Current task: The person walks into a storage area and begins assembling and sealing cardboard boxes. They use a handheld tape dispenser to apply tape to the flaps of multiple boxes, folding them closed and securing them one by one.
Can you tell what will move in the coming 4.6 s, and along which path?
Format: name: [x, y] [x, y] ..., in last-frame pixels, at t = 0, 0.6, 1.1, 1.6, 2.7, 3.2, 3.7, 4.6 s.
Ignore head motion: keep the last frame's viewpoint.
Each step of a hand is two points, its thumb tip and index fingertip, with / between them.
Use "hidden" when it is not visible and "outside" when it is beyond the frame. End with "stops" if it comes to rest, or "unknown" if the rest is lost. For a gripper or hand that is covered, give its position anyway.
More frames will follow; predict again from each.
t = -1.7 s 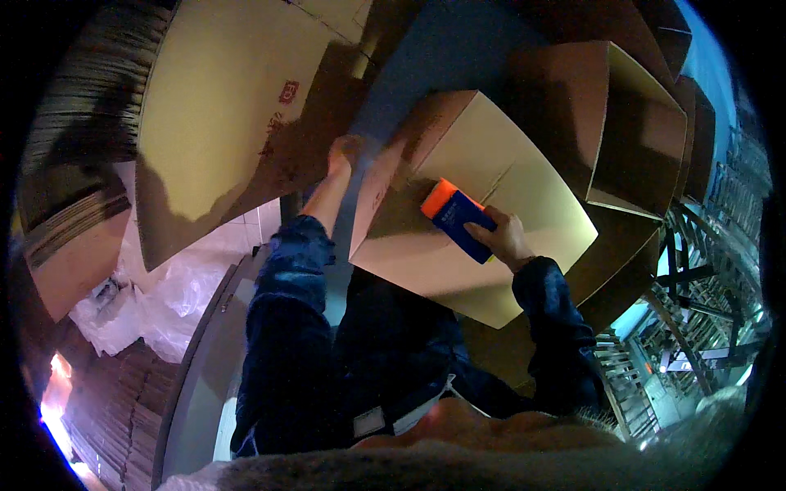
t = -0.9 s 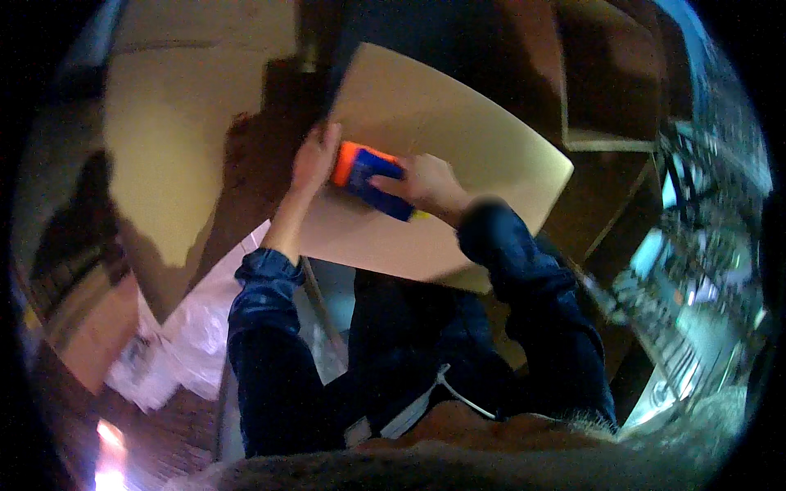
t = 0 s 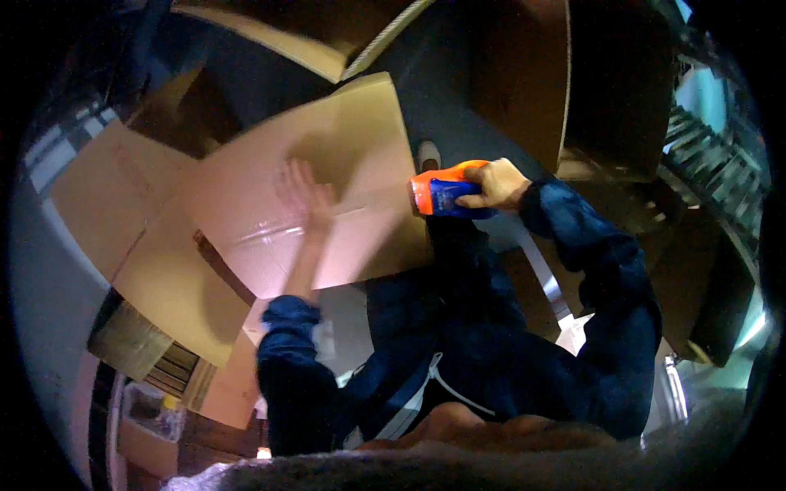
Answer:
blue and orange tape dispenser: [447, 193] [440, 160] [440, 161] [431, 137] [344, 311] [330, 298] [307, 273] [477, 221]
brown cardboard box with red print: [307, 190] [321, 179] [308, 197] [299, 212] [314, 266] [314, 266] [363, 197] [359, 213]
left hand: [329, 183]/[301, 161] [376, 164]/[348, 139] [401, 150]/[380, 123] [243, 265]/[242, 263] [315, 314]/[332, 294] [265, 289]/[270, 283] [277, 234]/[274, 230] [270, 273]/[266, 268]
right hand: [460, 201]/[460, 178] [450, 169]/[460, 158] [421, 169]/[426, 157] [420, 154]/[427, 121] [361, 322]/[354, 303] [340, 313]/[341, 286] [308, 282]/[323, 261] [492, 236]/[500, 215]

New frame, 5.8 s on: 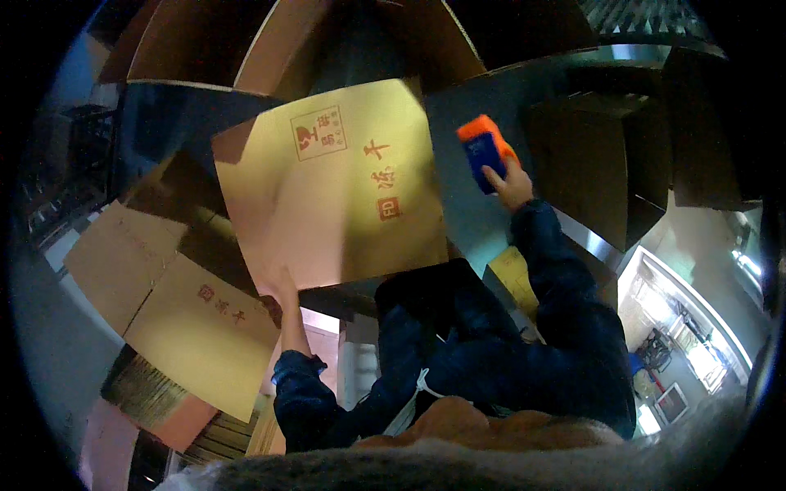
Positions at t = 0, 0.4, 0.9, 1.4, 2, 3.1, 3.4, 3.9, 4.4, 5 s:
blue and orange tape dispenser: [485, 152] [384, 219] [430, 249] [514, 275] [493, 316] [364, 201] [203, 188] [176, 207] [228, 178] [344, 129]
brown cardboard box with red print: [332, 190] [332, 194] [333, 187] [408, 165] [507, 178] stops
brown cardboard box with red print: [172, 282] [172, 282] [172, 282] [172, 282] [177, 304] [185, 279] [195, 283] [221, 254] [242, 251] [233, 226]
left hand: [284, 265]/[273, 264] [253, 256]/[241, 264] [265, 277]/[267, 276] [457, 300]/[470, 274] [296, 302]/[297, 301] [210, 368]/[206, 367] [284, 377]/[274, 374] [304, 378]/[276, 353] [284, 396]/[274, 388] [168, 326]/[160, 319]
right hand: [486, 168]/[499, 162] [388, 229]/[389, 222] [425, 270]/[439, 261] [505, 288]/[513, 287] [489, 318]/[493, 320] [360, 207]/[374, 191] [185, 196]/[213, 164] [147, 227]/[178, 187] [193, 190]/[202, 150] [357, 188]/[358, 152]

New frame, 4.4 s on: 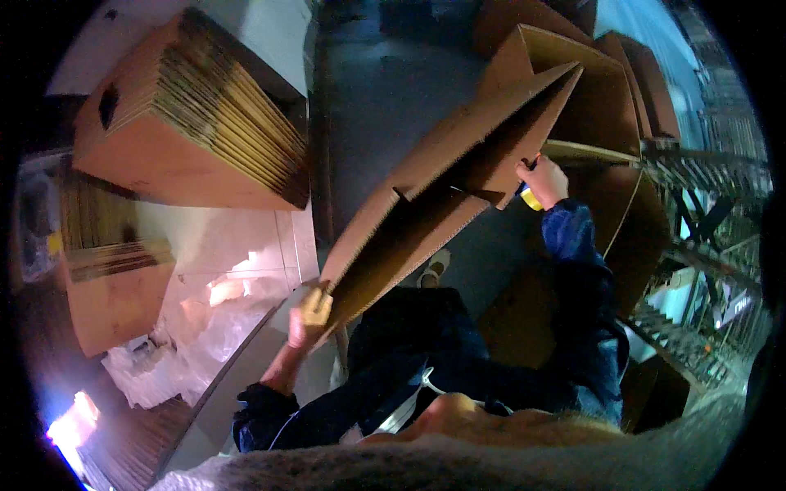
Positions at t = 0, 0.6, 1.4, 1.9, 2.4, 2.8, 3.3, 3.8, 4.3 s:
blue and orange tape dispenser: [529, 193] [580, 260] [528, 208] [579, 91] [524, 156] [514, 156] [528, 156] [429, 181] [407, 184]
brown cardboard box with red print: [442, 196] [461, 179] [450, 188] [438, 195] [454, 205] [451, 201] [446, 188] [444, 178] [435, 165]
left hand: [327, 296]/[325, 282] [344, 130]/[337, 115] [409, 189]/[410, 161] [459, 213]/[430, 180] [442, 220]/[426, 198] [300, 213]/[293, 200] [364, 164]/[352, 144] [370, 165]/[359, 146] [370, 177]/[373, 175]
right hand: [517, 165]/[534, 162] [555, 277]/[570, 270] [511, 232]/[523, 225] [574, 107]/[587, 100] [528, 165]/[526, 164] [520, 163]/[519, 161] [535, 158]/[532, 162] [451, 189]/[447, 180] [420, 185]/[424, 178]

